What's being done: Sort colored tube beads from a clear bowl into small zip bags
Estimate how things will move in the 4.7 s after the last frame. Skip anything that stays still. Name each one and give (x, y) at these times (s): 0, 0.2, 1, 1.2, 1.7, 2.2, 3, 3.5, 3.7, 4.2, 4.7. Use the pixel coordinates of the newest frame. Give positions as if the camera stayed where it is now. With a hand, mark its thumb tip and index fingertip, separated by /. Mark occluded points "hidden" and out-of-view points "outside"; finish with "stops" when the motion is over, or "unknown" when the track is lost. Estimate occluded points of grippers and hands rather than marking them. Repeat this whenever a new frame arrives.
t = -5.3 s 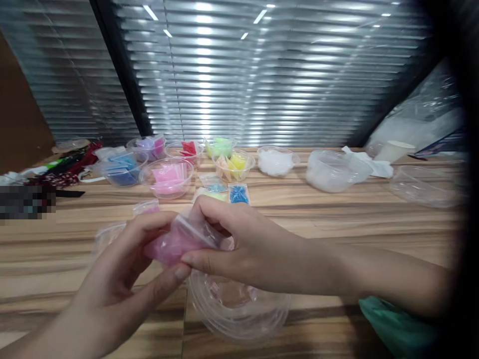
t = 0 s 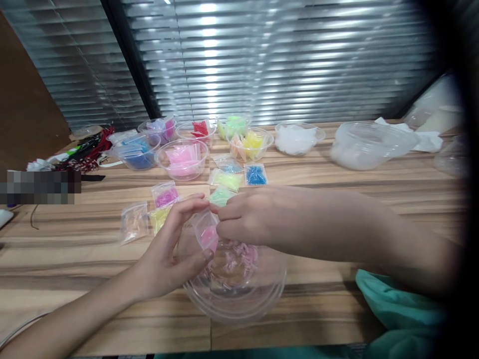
small zip bag of pink beads: (207, 233) (210, 235) (212, 236) (212, 236) (212, 237) (210, 240) stops
left hand: (209, 248)/(208, 205) (211, 251)/(210, 204) (210, 254)/(206, 203) (210, 253)/(206, 203) (210, 253)/(207, 204) (212, 256)/(207, 202) (213, 259)/(207, 203) stops

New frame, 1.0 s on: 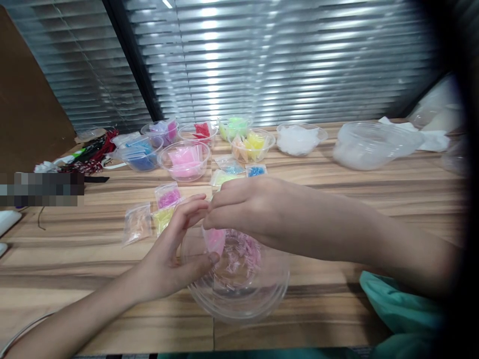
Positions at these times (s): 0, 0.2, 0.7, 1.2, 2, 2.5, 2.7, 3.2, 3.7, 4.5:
right hand: (230, 220)/(211, 239) (228, 220)/(211, 239) (227, 224)/(206, 230) (222, 227)/(203, 236) (215, 235)/(213, 242) (218, 228)/(212, 241) (214, 230)/(212, 245) (215, 227)/(208, 243) (215, 227)/(214, 247) (212, 228)/(208, 247)

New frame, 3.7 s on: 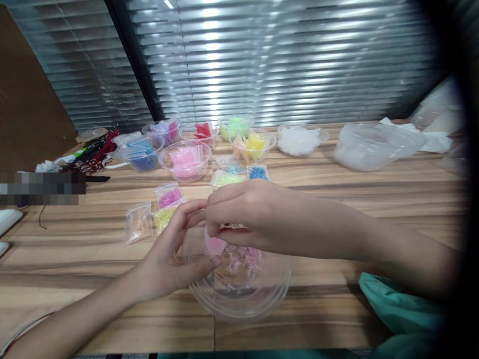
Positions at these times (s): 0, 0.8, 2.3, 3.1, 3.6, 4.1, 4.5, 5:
small zip bag of pink beads: (216, 242) (217, 243) (217, 242) (216, 241) (214, 240) (210, 235) stops
left hand: (216, 261)/(210, 204) (216, 259)/(210, 205) (217, 258)/(209, 205) (213, 256)/(206, 204) (213, 249)/(205, 203) (210, 247)/(207, 206) stops
right hand: (216, 227)/(215, 247) (214, 228)/(209, 247) (212, 224)/(198, 235) (220, 217)/(197, 243) (215, 214)/(197, 232) (244, 236)/(243, 252) (239, 241)/(250, 258) (239, 233)/(244, 248)

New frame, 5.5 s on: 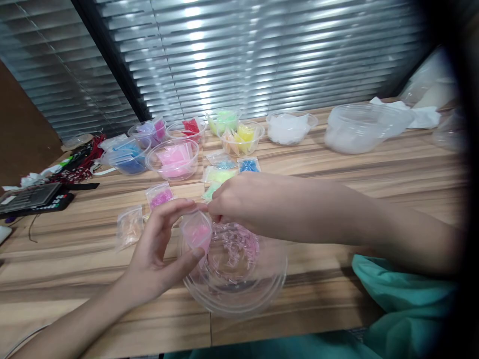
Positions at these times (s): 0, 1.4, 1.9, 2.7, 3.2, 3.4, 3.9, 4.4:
small zip bag of pink beads: (198, 233) (202, 237) (202, 239) (203, 242) (202, 244) (203, 244) (202, 246) (203, 248)
left hand: (199, 245)/(191, 206) (200, 247)/(192, 206) (199, 250)/(193, 210) (199, 249)/(192, 209) (198, 251)/(193, 218) (201, 252)/(195, 213) (199, 253)/(190, 211) (197, 252)/(188, 209)
right hand: (232, 209)/(244, 229) (226, 214)/(194, 245) (220, 225)/(184, 267) (225, 231)/(193, 263) (205, 228)/(200, 267) (214, 232)/(191, 270) (211, 241)/(193, 273) (219, 244)/(201, 280)

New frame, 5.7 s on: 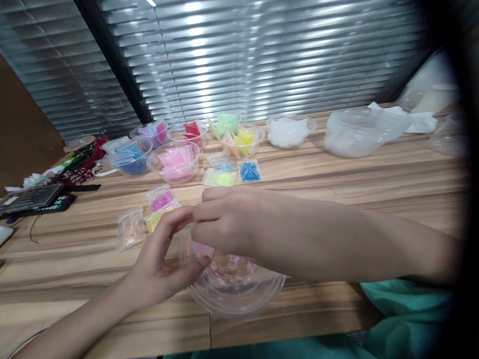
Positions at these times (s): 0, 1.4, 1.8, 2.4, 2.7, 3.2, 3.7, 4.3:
large clear bowl of loose pink tube beads: (234, 264) hidden (231, 253) (234, 256) stops

